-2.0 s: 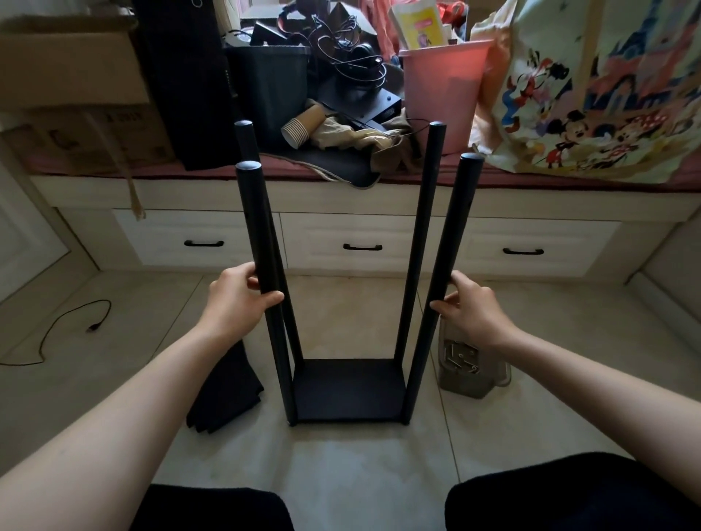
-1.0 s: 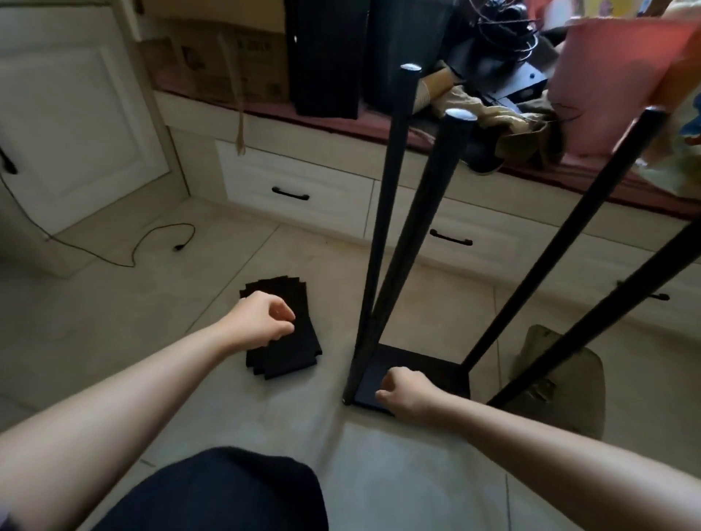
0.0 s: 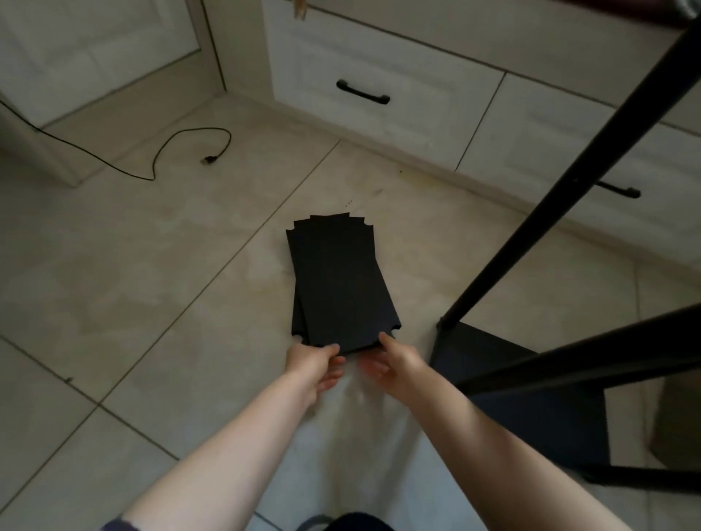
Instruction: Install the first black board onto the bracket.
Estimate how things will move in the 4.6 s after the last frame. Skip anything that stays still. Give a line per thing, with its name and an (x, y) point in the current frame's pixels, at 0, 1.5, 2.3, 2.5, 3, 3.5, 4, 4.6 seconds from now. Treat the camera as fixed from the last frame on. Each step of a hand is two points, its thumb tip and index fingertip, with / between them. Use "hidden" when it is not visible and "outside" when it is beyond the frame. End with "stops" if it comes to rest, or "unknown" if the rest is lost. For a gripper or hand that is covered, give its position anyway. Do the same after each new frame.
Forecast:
black notched board: (343, 285) (366, 291) outside outside hidden outside outside outside
left hand: (337, 347)/(334, 350) (171, 236)/(241, 273) unknown
right hand: (378, 337)/(373, 351) outside unknown

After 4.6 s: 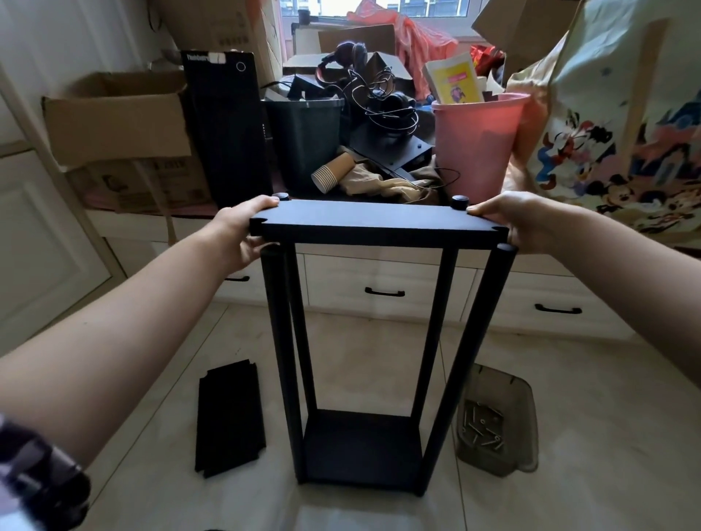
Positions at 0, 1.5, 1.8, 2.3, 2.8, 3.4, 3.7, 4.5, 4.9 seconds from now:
black notched board: (375, 220) (379, 264) (378, 272) (375, 283) (374, 315) (373, 338) (370, 346) (371, 350) (372, 339)
left hand: (279, 201)/(281, 205) (284, 245)/(291, 257) (281, 253)/(289, 258) (285, 261)/(298, 265) (290, 295)/(300, 298) (291, 313)/(300, 323) (294, 319)/(303, 331) (284, 351)/(292, 353) (281, 329)/(294, 329)
right hand: (468, 215)/(462, 215) (465, 246)/(457, 247) (462, 255)/(450, 252) (458, 265)/(452, 262) (453, 294)/(447, 289) (446, 323)/(442, 320) (445, 330)/(442, 333) (447, 328)/(439, 334) (448, 335)/(442, 335)

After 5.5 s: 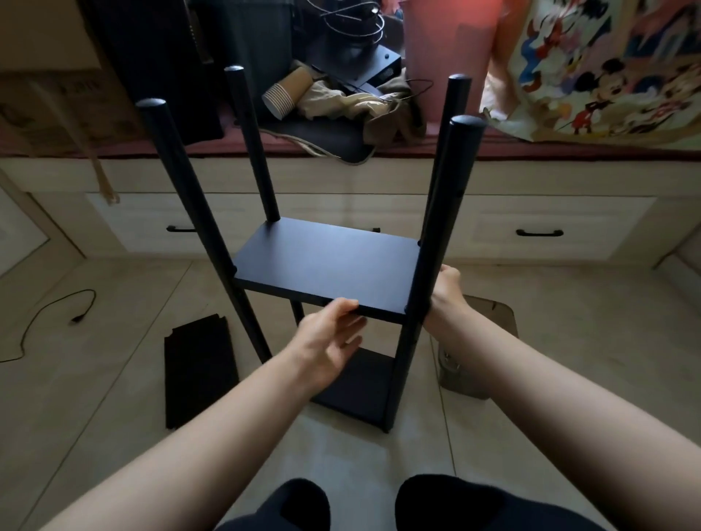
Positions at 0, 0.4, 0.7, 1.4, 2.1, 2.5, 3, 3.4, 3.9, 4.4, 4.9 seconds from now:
black notched board: (329, 266) (329, 273) (329, 276) (327, 275) (335, 278) (337, 280) stops
translucent plastic hardware box: (478, 353) (478, 353) (478, 353) (478, 353) (478, 353) (482, 342) (479, 373) (467, 406) (459, 413) stops
left hand: (358, 308)/(359, 307) (376, 302)/(379, 295) (376, 307)/(375, 300) (372, 310)/(371, 296) (355, 318)/(360, 303) stops
right hand: (419, 253)/(401, 262) (414, 272)/(408, 270) (412, 277)/(407, 274) (424, 255)/(425, 238) (439, 294)/(437, 281) (468, 373)/(471, 365) (464, 415)/(457, 413) (440, 456)/(443, 457) (437, 427)/(433, 416) (442, 422)/(437, 414) (435, 379)/(434, 377)

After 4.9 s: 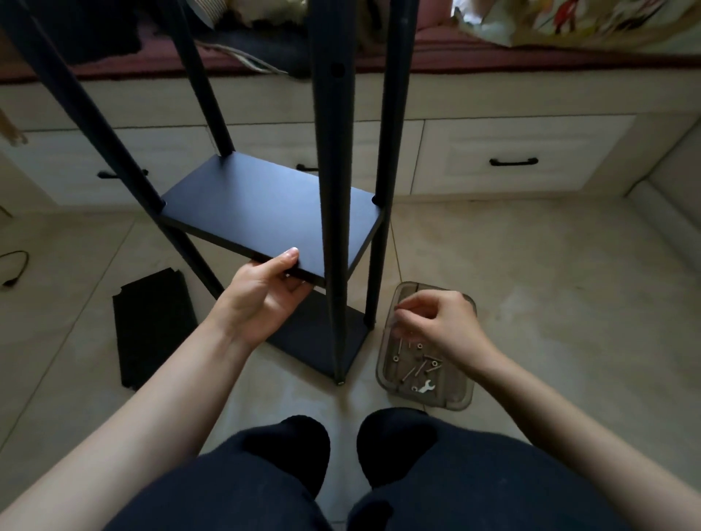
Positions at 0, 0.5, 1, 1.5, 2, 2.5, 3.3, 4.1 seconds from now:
silver screw: (396, 317) (352, 301) (337, 312) (336, 307) (335, 304) (334, 304) (333, 302) (324, 301)
right hand: (395, 313)/(394, 310) (355, 318)/(358, 305) (341, 336)/(343, 322) (337, 326)/(340, 316) (334, 317)/(337, 311) (331, 317)/(336, 309) (324, 307)/(350, 291) (323, 301)/(323, 252)

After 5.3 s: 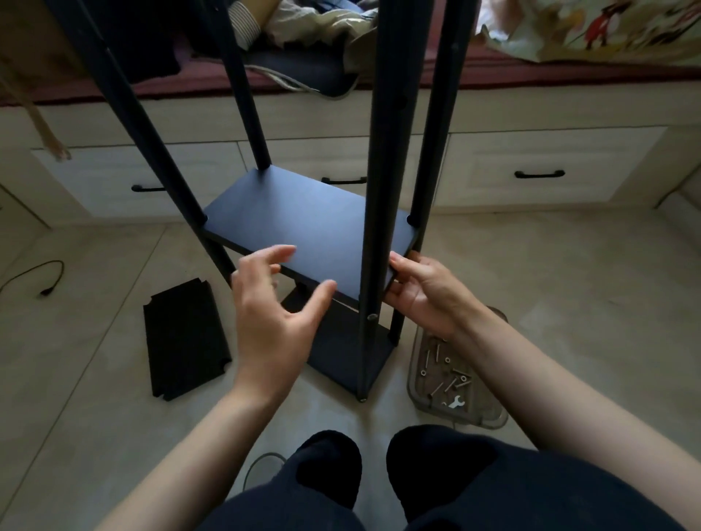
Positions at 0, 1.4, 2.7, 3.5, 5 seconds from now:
black notched board: (309, 230) (315, 232) (323, 237) (316, 234) (224, 221)
left hand: (333, 281)/(295, 246) (295, 268)/(293, 280) (323, 267)/(330, 256) (325, 262)/(329, 254) (243, 232)/(261, 224)
right hand: (385, 256)/(371, 249) (384, 260)/(372, 249) (430, 373)/(426, 368) (442, 328)/(440, 325) (319, 218)/(317, 227)

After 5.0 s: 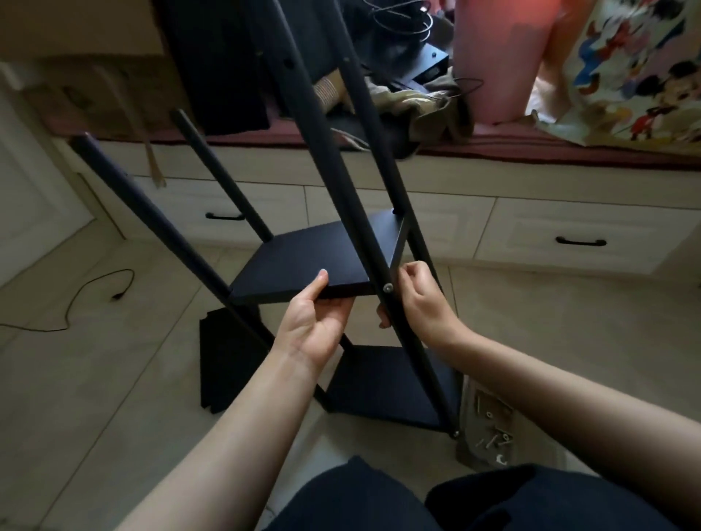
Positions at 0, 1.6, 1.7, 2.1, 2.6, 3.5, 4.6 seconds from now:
black four-pole bracket with base: (389, 378) (330, 358) (338, 354) (325, 361) (325, 361) (326, 357) (326, 344)
black notched board: (318, 261) hidden (177, 409) (175, 414) (175, 418) (181, 416) (182, 418)
silver screw: (388, 288) (388, 288) (388, 288) (388, 288) (388, 288) (192, 452) (204, 457)
right hand: (396, 267)/(392, 274) (194, 379)/(207, 382) (191, 382)/(202, 386) (185, 389)/(195, 393) (189, 395)/(200, 396) (202, 385)/(200, 392) (160, 391)/(180, 408)

